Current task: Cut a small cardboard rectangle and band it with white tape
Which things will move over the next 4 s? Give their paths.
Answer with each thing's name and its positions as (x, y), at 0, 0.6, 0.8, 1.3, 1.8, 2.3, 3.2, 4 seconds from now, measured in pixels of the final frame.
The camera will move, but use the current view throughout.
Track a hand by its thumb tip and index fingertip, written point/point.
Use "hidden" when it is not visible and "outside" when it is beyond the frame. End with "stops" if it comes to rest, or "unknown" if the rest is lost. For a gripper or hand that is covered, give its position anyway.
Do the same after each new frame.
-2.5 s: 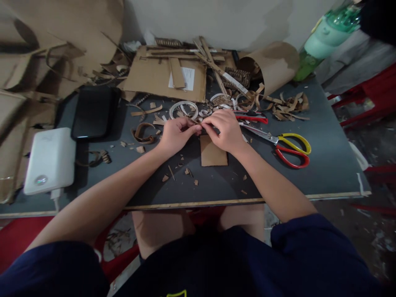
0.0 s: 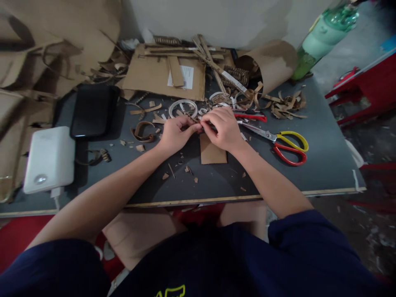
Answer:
thin corrugated cardboard strip: (196, 120) (199, 119) (201, 119) (207, 114) (205, 113) (204, 113) (204, 114) (205, 132)
left hand: (200, 125)/(197, 129) (201, 125)/(198, 130) (203, 126)/(199, 129) (208, 119)/(204, 122) (205, 121)/(204, 123) (205, 120)/(199, 124) (205, 122)/(202, 128) (203, 123)/(200, 129)
right hand: (202, 121)/(202, 125) (205, 121)/(205, 126) (205, 122)/(201, 121) (211, 118)/(208, 120) stops

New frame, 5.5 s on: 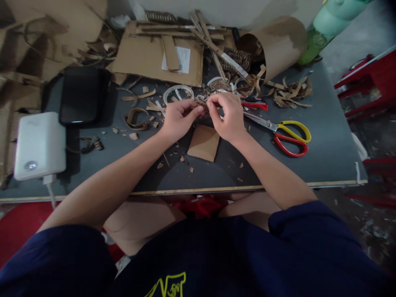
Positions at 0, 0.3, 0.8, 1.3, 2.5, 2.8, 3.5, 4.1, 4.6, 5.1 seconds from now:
small cardboard rectangle: (204, 143) (204, 143) (204, 143) (204, 143) (204, 143) (208, 144) (207, 131) (208, 131) (210, 141) (210, 143)
thin corrugated cardboard strip: (202, 103) (201, 104) (203, 105) (204, 107) (215, 95) (220, 93) (204, 105) (230, 96) (210, 108) (209, 101)
left hand: (206, 108)/(200, 116) (207, 108)/(201, 116) (208, 110)/(204, 112) (209, 111)/(205, 112) (209, 123)/(202, 84) (207, 162)/(223, 115) (193, 106)/(197, 102) (203, 146)/(214, 112) (206, 156)/(216, 132) (186, 111)/(185, 105)
right hand: (210, 102)/(207, 107) (205, 105)/(202, 103) (206, 106)/(201, 107) (208, 104)/(204, 109) (223, 92)/(220, 97) (227, 89)/(224, 96) (211, 110)/(210, 109) (226, 90)/(222, 92) (214, 109)/(214, 111) (219, 105)/(213, 99)

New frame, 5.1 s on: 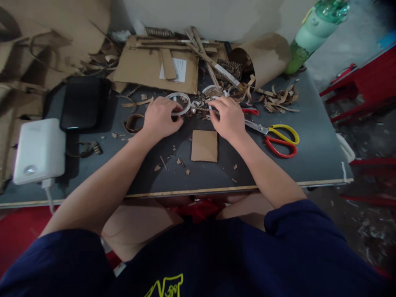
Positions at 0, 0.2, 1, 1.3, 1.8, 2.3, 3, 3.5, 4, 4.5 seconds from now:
white tape roll: (179, 103) (186, 104) (184, 107) (179, 100) (191, 100) (192, 101) (192, 102) (183, 101) (181, 105) (186, 105)
thin corrugated cardboard strip: (203, 107) (203, 108) (212, 101) (210, 115) stops
left hand: (182, 117)/(182, 111) (190, 114)/(188, 113) (188, 104)/(184, 113) (176, 95)/(181, 106) (200, 121)/(199, 118) (200, 121)/(199, 120) (198, 120)/(199, 115) (192, 117)/(189, 116) (189, 115)/(187, 116) (195, 117)/(193, 115)
right hand: (214, 110)/(208, 105) (209, 110)/(203, 98) (221, 98)/(218, 95) (221, 94)/(221, 81) (203, 111)/(202, 102) (205, 114)/(206, 101) (204, 111)/(207, 90) (203, 113)/(203, 114) (211, 111)/(213, 113) (201, 116)/(195, 105)

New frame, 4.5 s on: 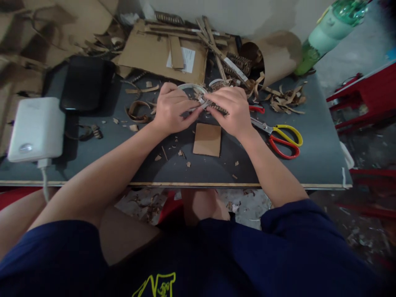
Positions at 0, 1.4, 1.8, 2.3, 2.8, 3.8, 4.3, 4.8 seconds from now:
white tape roll: (192, 97) (187, 93) (180, 99) stops
strip of white tape: (204, 102) (226, 101) (211, 105) (208, 115) (212, 112) (209, 125) stops
left hand: (201, 110)/(198, 109) (198, 107)/(195, 108) (196, 97)/(194, 88) (208, 112)/(202, 107) (209, 110)/(190, 105) (201, 122)/(192, 119) stops
right hand: (206, 109)/(201, 97) (221, 93)/(216, 94) (206, 107)/(208, 104) (203, 116)/(210, 89) (217, 86)/(216, 104) (215, 122)/(219, 127) (214, 124)/(219, 129) (213, 125)/(220, 130)

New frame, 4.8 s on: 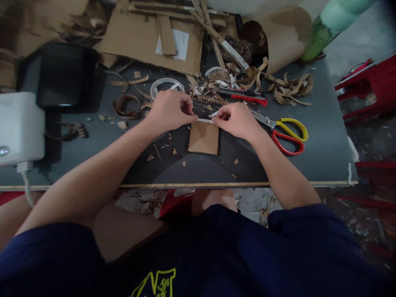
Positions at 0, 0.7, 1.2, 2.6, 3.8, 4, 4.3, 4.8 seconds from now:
small cardboard rectangle: (204, 138) (204, 138) (203, 138) (213, 99) (211, 97) (210, 98) (211, 103) (212, 103)
strip of white tape: (205, 120) (206, 121) (205, 120) (213, 101) (211, 97) (210, 99) (212, 93) (213, 96)
left hand: (195, 117)/(187, 115) (198, 119)/(197, 116) (200, 116)/(196, 117) (203, 98)/(196, 85) (196, 90)/(196, 88) (199, 91)/(197, 91) (197, 89)/(193, 93) (203, 98)/(195, 98)
right hand: (211, 120)/(218, 125) (214, 119)/(216, 119) (208, 123)/(212, 120) (217, 108)/(220, 103) (217, 109)/(219, 108) (216, 111)/(218, 111) (217, 103)/(219, 102) (216, 101)/(220, 103)

